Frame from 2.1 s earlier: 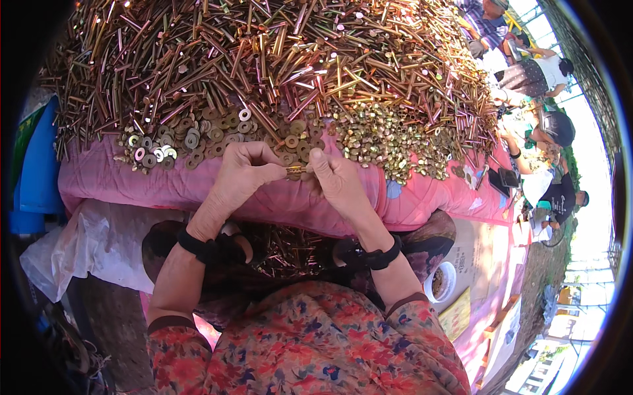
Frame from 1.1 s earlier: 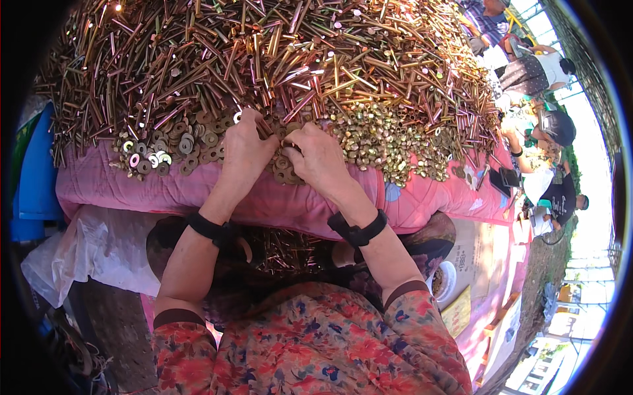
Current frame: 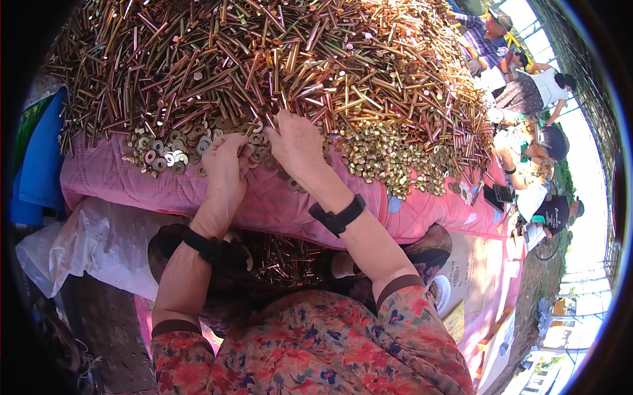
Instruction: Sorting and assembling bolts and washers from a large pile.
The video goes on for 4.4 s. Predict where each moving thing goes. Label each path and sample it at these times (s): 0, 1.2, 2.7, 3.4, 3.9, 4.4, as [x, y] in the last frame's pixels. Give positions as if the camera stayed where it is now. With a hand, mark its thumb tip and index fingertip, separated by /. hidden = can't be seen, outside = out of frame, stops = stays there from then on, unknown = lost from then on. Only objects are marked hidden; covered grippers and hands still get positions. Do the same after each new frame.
brass-colored anchor bolt: [247, 135] [293, 158] [300, 166] [303, 172] [306, 172] hidden
left hand: [245, 136]/[243, 138] [279, 146]/[287, 144] [288, 162]/[284, 165] [294, 168]/[290, 171] [296, 164]/[294, 167] [256, 109]/[249, 107]
right hand: [271, 129]/[281, 123] [282, 164]/[282, 157] [315, 167]/[314, 154] [318, 164]/[317, 174] [322, 164]/[323, 179] [309, 134]/[318, 140]

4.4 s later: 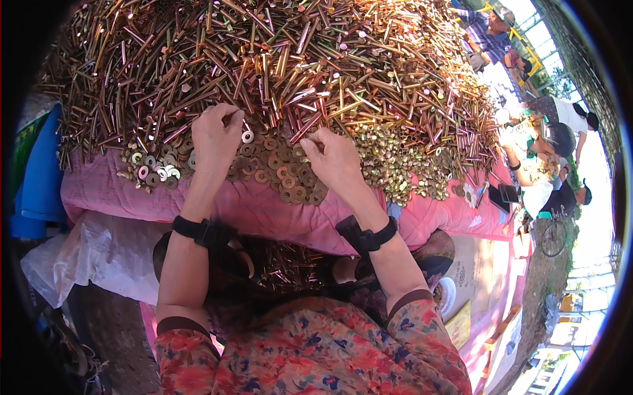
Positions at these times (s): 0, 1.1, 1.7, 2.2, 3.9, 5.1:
brass-colored anchor bolt: hidden [266, 135] [267, 153] [277, 157] [289, 156] [299, 165]
left hand: [248, 117]/[241, 115] [270, 157]/[271, 147] [281, 157]/[280, 147] [276, 157]/[287, 144] [276, 159]/[273, 162] [289, 162]/[286, 173]
right hand: [303, 142]/[313, 147] [309, 156]/[308, 153] [303, 155]/[302, 152] [311, 152]/[308, 148] [327, 146]/[333, 134] [338, 165]/[339, 161]

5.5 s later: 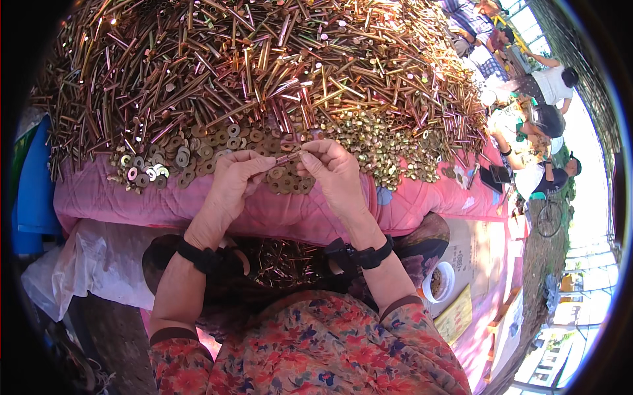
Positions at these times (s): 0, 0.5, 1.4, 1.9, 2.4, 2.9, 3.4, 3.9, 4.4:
brass-colored anchor bolt: hidden hidden hidden hidden hidden [246, 120] [260, 150] [277, 146] [270, 136]
left hand: [270, 160]/[265, 167] [264, 165]/[262, 171] [267, 166]/[264, 172] [270, 167]/[265, 172] [234, 123]/[232, 111] [240, 130]/[238, 123] [259, 149]/[258, 144] [261, 152]/[263, 143] [252, 143]/[254, 138]
right hand: [305, 155]/[303, 151] [293, 166]/[294, 160] [290, 168]/[298, 132] [293, 165]/[307, 126] [293, 148]/[297, 143] [289, 145]/[294, 145] [289, 146]/[287, 144] [296, 146]/[296, 139] [306, 122]/[313, 116]

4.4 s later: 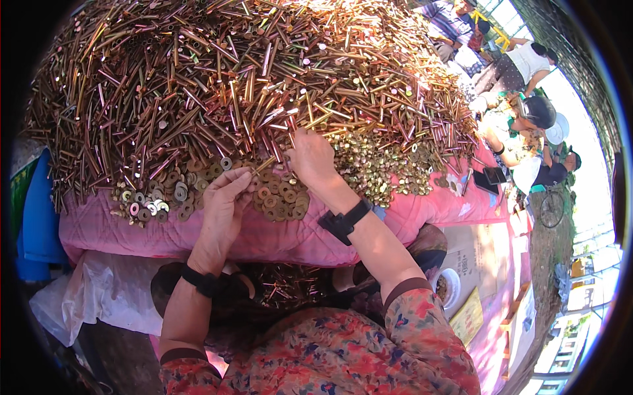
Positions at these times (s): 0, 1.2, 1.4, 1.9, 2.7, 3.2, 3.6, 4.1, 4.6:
brass-colored anchor bolt: [261, 167] [272, 177] [271, 180] [274, 187] [266, 186] [266, 190] [264, 196] stops
copper-colored metal sleeve: [294, 125] [309, 156] [306, 163] hidden hidden hidden hidden hidden hidden
small brass nut: hidden hidden hidden hidden [280, 177] [280, 184] [280, 187] [279, 192] [278, 196]
left hand: [245, 174]/[247, 170] [253, 187]/[254, 178] [254, 187]/[256, 177] [259, 186]/[262, 184] [250, 189]/[249, 190] [251, 193]/[246, 197] stops
right hand: [295, 148]/[302, 142] [297, 165]/[295, 167] [291, 173]/[286, 174] [267, 204]/[269, 202] [290, 184]/[286, 176] [283, 189]/[280, 178] [279, 193]/[279, 191] [278, 194]/[277, 183] [275, 199]/[280, 162]

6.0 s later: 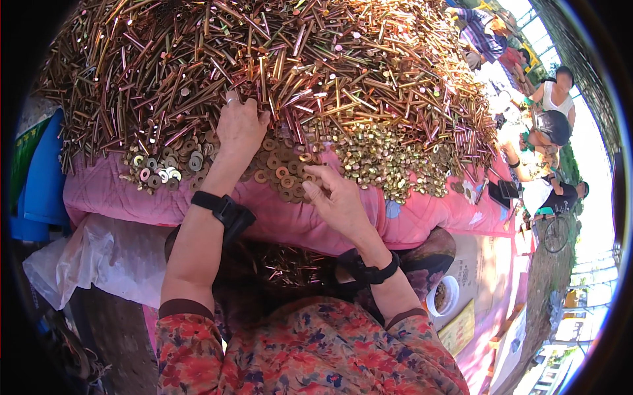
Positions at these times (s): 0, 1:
left hand: [264, 113]/[251, 109] [261, 147]/[258, 140]
right hand: [306, 185]/[308, 170] [296, 165]/[300, 155]

